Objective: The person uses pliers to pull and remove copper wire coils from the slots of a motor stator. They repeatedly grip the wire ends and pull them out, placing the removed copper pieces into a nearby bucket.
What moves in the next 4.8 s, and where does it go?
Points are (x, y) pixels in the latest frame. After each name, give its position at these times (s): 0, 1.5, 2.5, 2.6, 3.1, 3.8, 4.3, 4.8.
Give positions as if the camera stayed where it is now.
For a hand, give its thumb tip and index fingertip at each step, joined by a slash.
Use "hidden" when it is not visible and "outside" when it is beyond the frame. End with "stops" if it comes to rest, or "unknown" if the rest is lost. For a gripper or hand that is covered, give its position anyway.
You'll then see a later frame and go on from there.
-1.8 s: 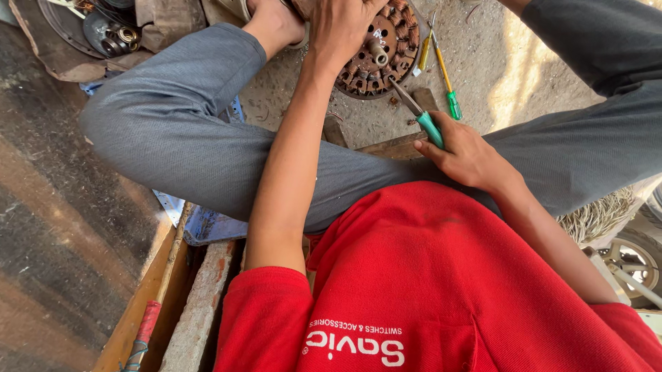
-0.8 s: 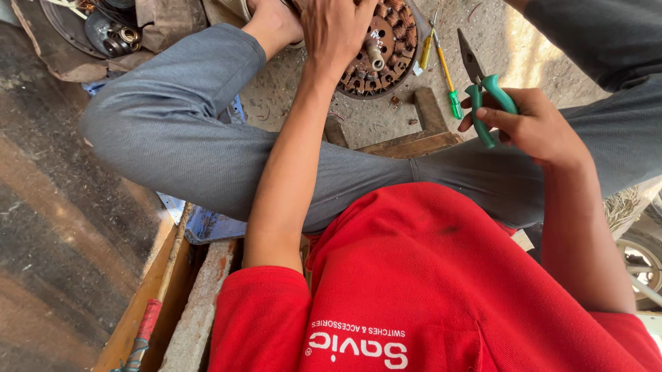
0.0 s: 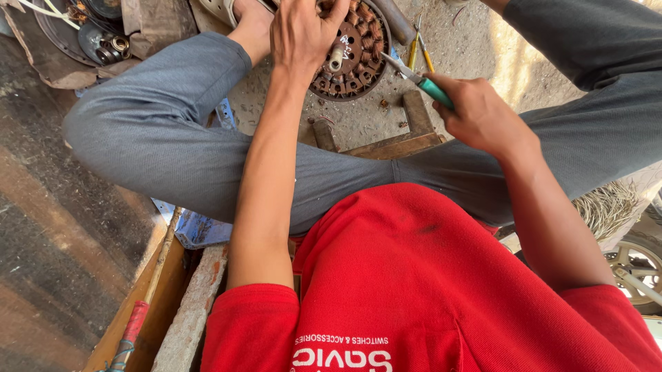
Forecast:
green-handled pliers: (421, 82) (413, 70) (422, 70) (417, 73) (416, 58) (422, 77) (430, 60) (441, 67)
round motor stator: (342, 49) (334, 50) (343, 51) (339, 52) (342, 48) (347, 21) (347, 26) (349, 43)
left hand: outside outside outside/(335, 10) outside/(335, 9) outside outside stops
right hand: (436, 103)/(424, 81) (434, 80)/(428, 60) (406, 94)/(422, 108) (405, 102)/(423, 99) (433, 53)/(426, 18) (435, 117)/(430, 99) (426, 80)/(429, 76) (446, 68)/(432, 94)

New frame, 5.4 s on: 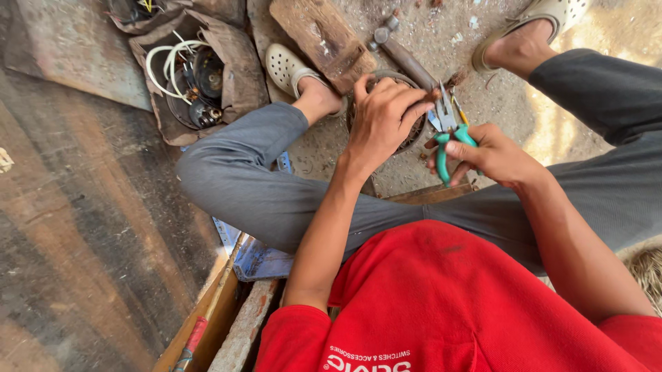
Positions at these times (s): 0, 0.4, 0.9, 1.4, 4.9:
green-handled pliers: (451, 132) (443, 127) (451, 125) (458, 127) (439, 160)
round motor stator: (405, 124) (405, 124) (398, 111) (382, 110) hidden
left hand: (428, 103)/(422, 89) outside (379, 71)/(373, 70) (386, 73)/(380, 78) unknown
right hand: (447, 146)/(432, 151) (439, 152)/(428, 145) (458, 142)/(457, 133) (473, 141)/(471, 127) (434, 180)/(448, 174)

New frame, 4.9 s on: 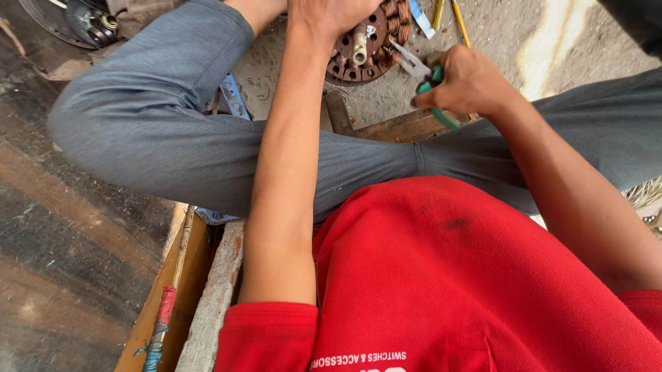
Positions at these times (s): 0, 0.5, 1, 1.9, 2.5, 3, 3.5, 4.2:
green-handled pliers: (430, 79) (438, 50) (422, 65) (433, 59) (485, 7) (464, 13) (452, 15) (446, 67)
copper wire coil piece: hidden hidden hidden (402, 23) outside hidden hidden hidden
right hand: (424, 105)/(440, 96) (434, 68)/(445, 33) (423, 57)/(422, 86) (431, 69)/(423, 77) (466, 46)/(461, 18) (471, 49)/outside (459, 53)/(459, 7) (469, 95)/(442, 66)

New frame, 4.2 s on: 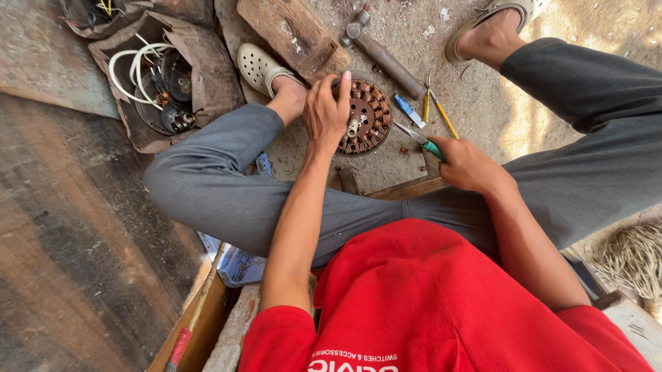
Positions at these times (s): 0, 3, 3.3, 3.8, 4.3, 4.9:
green-handled pliers: (425, 144) (415, 146) (411, 148) (412, 151) (427, 140) (423, 155)
left hand: (346, 76)/(335, 75) (373, 74)/(356, 68) (370, 77)/(353, 72) (368, 74)/(356, 67) (368, 71)/(354, 69) (367, 72)/(353, 79)
right hand: (445, 163)/(423, 143) (416, 156)/(433, 151) (413, 158)/(431, 154) (406, 164)/(409, 148) (422, 150)/(437, 144) (419, 176)/(418, 170)

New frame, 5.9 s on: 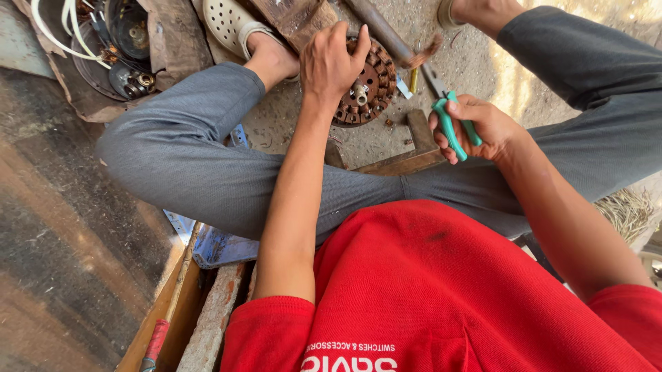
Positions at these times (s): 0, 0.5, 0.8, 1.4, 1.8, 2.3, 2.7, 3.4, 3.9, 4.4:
green-handled pliers: (444, 99) (440, 88) (438, 84) (433, 90) (429, 108) (431, 102) (428, 95) (418, 92) (425, 94) (428, 84)
copper wire coil piece: (424, 55) (431, 36) outside hidden hidden hidden hidden hidden hidden hidden
left hand: (364, 28)/(346, 42) (420, 52)/(414, 23) (395, 12)/(395, 8) outside (339, 22)/(332, 31) (351, 23)/(340, 35) (348, 23)/(340, 34) (348, 25)/(337, 28) (355, 21)/(344, 36) (356, 22)/(344, 36)
right hand: (448, 101)/(433, 126) (438, 99)/(422, 110) (433, 103)/(432, 104) (435, 103)/(439, 101) (436, 123)/(439, 119) (431, 118)/(447, 112) (427, 116)/(429, 96) (414, 107)/(429, 95) (417, 127)/(427, 114) (430, 88)/(434, 65)

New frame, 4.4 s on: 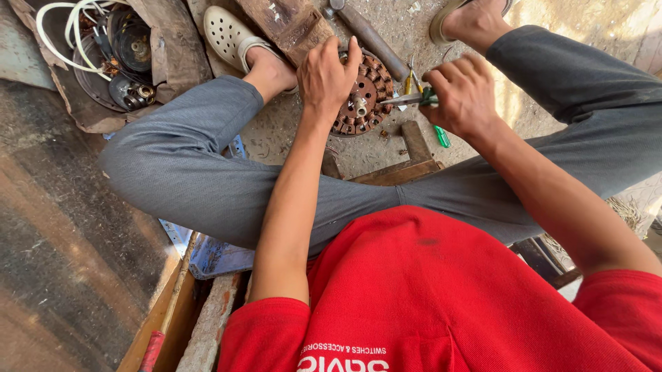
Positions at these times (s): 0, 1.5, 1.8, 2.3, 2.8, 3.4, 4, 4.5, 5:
green-handled pliers: (422, 98) (420, 106) (419, 112) (467, 64) (435, 83) (433, 80) (440, 70) (435, 99) (441, 93)
copper wire coil piece: hidden (380, 87) (392, 86) (472, 15) (416, 48) (415, 42) hidden hidden hidden
left hand: (353, 39)/(341, 52) (350, 38)/(341, 49) (348, 39)/(338, 49) (348, 40)/(341, 52) (437, 55)/(426, 10) (428, 49)/(420, 19) outside (318, 27)/(311, 23) (351, 44)/(343, 42)
right hand: (424, 102)/(428, 80) (418, 128)/(432, 114) (418, 128)/(408, 139) (461, 100)/(438, 83) (435, 115)/(420, 88) (435, 109)/(433, 68) (454, 95)/(442, 61) (460, 116)/(439, 82) (459, 92)/(455, 75)

